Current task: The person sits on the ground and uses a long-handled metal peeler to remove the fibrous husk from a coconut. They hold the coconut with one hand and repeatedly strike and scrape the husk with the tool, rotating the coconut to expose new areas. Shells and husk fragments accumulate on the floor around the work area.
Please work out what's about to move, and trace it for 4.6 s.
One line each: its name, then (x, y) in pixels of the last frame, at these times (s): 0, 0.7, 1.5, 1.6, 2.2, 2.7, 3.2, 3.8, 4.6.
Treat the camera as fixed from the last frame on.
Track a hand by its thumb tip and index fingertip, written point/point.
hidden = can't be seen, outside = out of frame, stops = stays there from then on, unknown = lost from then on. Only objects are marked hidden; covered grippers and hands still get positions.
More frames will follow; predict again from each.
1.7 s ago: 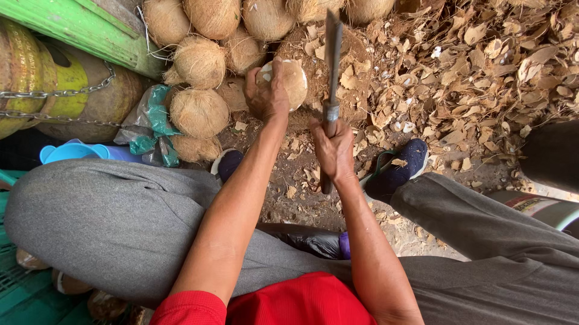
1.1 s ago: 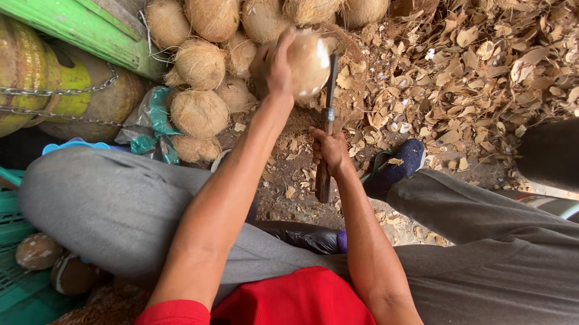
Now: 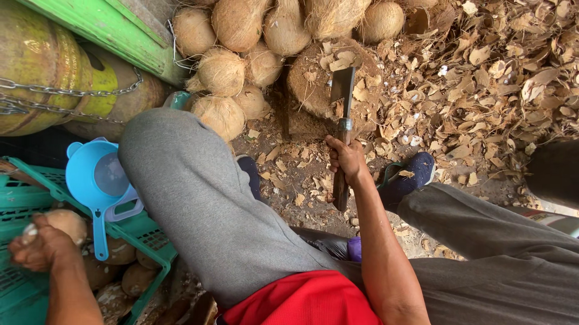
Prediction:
long-handled metal cleaver: (344, 129) (339, 128) (316, 153) (311, 156) (366, 138) (368, 118) (372, 119) (424, 113) (346, 136)
fibrous brown coconut: hidden hidden hidden hidden (304, 32) (309, 84) (314, 84) stops
right hand: (328, 139)/(332, 147) (321, 137)/(327, 146) (304, 163)/(306, 174) (300, 166)/(303, 178) (354, 145)/(354, 155) (350, 133)/(351, 139) (356, 130)/(355, 141) (377, 123)/(373, 140) (332, 145)/(332, 155)

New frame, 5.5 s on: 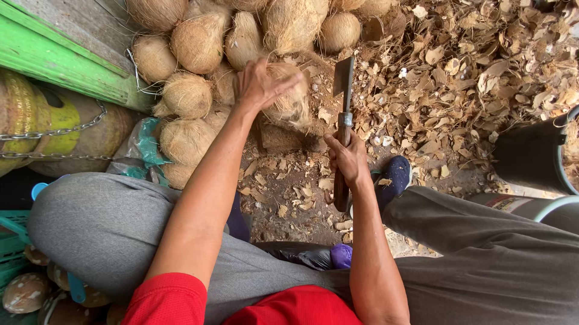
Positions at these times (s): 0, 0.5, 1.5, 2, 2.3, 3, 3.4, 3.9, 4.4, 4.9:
long-handled metal cleaver: (345, 124) (350, 112) (323, 124) (311, 127) (307, 132) (336, 100) (333, 67) (333, 67) (333, 67) (335, 77)
fibrous brown coconut: (282, 92) (278, 87) (285, 86) (282, 84) (280, 92) (280, 102) (275, 107) (272, 101) (278, 92) (272, 94)
left hand: (296, 80)/(266, 59) (291, 75)/(262, 59) (289, 70)/(270, 63) (287, 63)/(274, 65) (304, 75)/(270, 59) (284, 92)/(284, 80) (280, 94)/(276, 87) (294, 89)/(274, 74) (290, 78)/(271, 66) (286, 104)/(266, 62)
right hand: (327, 135)/(332, 141) (331, 126)/(335, 135) (306, 141)/(307, 149) (303, 148)/(303, 155) (299, 150)/(303, 158) (334, 128)/(344, 127) (313, 101)/(316, 94) (310, 105)/(310, 113) outside (344, 124)/(365, 109)

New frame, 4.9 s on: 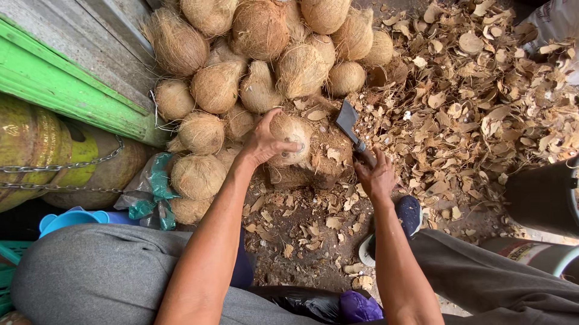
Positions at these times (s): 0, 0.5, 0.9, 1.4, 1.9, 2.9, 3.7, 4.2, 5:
long-handled metal cleaver: (360, 146) (357, 153) (362, 158) (338, 186) (430, 222) (363, 185) (421, 173) (426, 188) (362, 183)
fibrous brown coconut: (285, 139) (285, 141) (273, 140) (276, 140) (303, 146) (296, 136) (299, 138) (298, 139) (293, 140)
left hand: (300, 150)/(279, 107) (309, 145)/(273, 114) (284, 129)/(251, 122) (288, 128)/(252, 125) (322, 170)/(311, 116) (306, 137)/(281, 107) (302, 111)/(297, 116) (304, 111)/(299, 118) (297, 111)/(294, 118)
right hand: (355, 165)/(376, 150) (357, 176)/(369, 158) (359, 167)/(362, 170) (347, 183)/(351, 186) (368, 185)/(374, 185) (329, 199)/(333, 198) (352, 182)/(352, 193) (351, 179)/(344, 193) (324, 182)/(335, 202)

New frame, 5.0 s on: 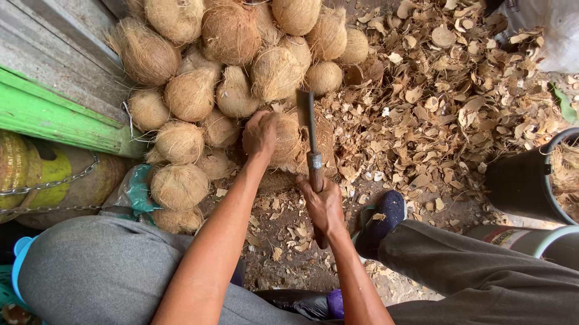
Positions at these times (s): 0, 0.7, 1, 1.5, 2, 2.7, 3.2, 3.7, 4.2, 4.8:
long-handled metal cleaver: (314, 162) (318, 171) (334, 157) (314, 171) (313, 174) (340, 171) (316, 174) (308, 174) (311, 171) (332, 156)
left hand: (275, 109)/(274, 117) (277, 111)/(274, 124) (280, 112)/(274, 119) (267, 124)/(268, 126) (269, 116)/(272, 125) (273, 122)/(273, 127) (267, 116)/(268, 120) (271, 116)/(268, 119) (274, 117)/(275, 121) (278, 120)/(277, 123)
right hand: (304, 175)/(315, 194) (307, 175)/(311, 192) (312, 174)/(316, 192) (304, 186)/(305, 198) (301, 186)/(306, 200) (309, 180)/(311, 195) (305, 186)/(309, 198) (296, 187)/(303, 203) (298, 185)/(300, 196) (310, 177)/(316, 194)

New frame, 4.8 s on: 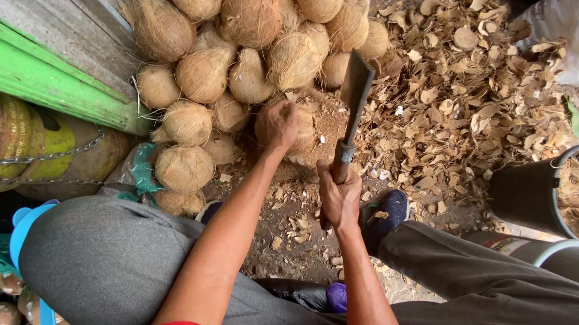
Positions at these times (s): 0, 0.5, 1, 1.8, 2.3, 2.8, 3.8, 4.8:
long-handled metal cleaver: (344, 152) (327, 163) (352, 151) (324, 155) (315, 163) (320, 166) (336, 154) (319, 163)
fibrous brown coconut: (286, 128) (280, 130) (280, 126) (273, 126) (277, 129) (280, 133) stops
left hand: (290, 111)/(287, 114) (301, 111)/(279, 105) (295, 110)/(283, 107) (284, 99)/(285, 110) (277, 107)/(271, 99) (285, 113)/(282, 112) (282, 102)/(281, 115) (292, 120)/(278, 104)
right hand: (320, 172)/(324, 189) (314, 169)/(315, 177) (331, 164)/(331, 170) (308, 166)/(309, 179) (299, 179)/(300, 183) (306, 182)/(308, 191) (316, 172)/(316, 182) (304, 175)/(306, 187)

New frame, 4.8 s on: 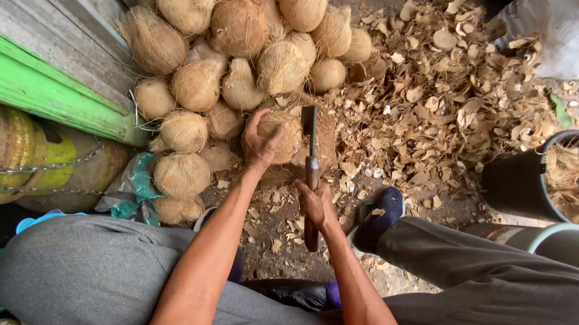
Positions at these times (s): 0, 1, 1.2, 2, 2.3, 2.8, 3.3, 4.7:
long-handled metal cleaver: (311, 168) (306, 170) (344, 157) (311, 175) (311, 171) (316, 170) (307, 173) (306, 173)
fibrous brown coconut: (273, 136) (267, 135) (273, 139) (270, 143) (279, 146) (268, 142) (267, 147) (269, 140)
left hand: (282, 126)/(268, 112) (272, 110)/(265, 115) (273, 115)/(269, 126) (279, 121)/(263, 124) (297, 131)/(284, 119) (272, 114)/(270, 122) (270, 121)/(267, 123) (273, 112)/(262, 121)
right hand: (297, 180)/(300, 192) (294, 186)/(298, 198) (311, 175)/(311, 188) (295, 188)/(301, 198) (295, 180)/(296, 192) (302, 182)/(302, 190) (293, 186)/(300, 199) (295, 188)/(298, 192)

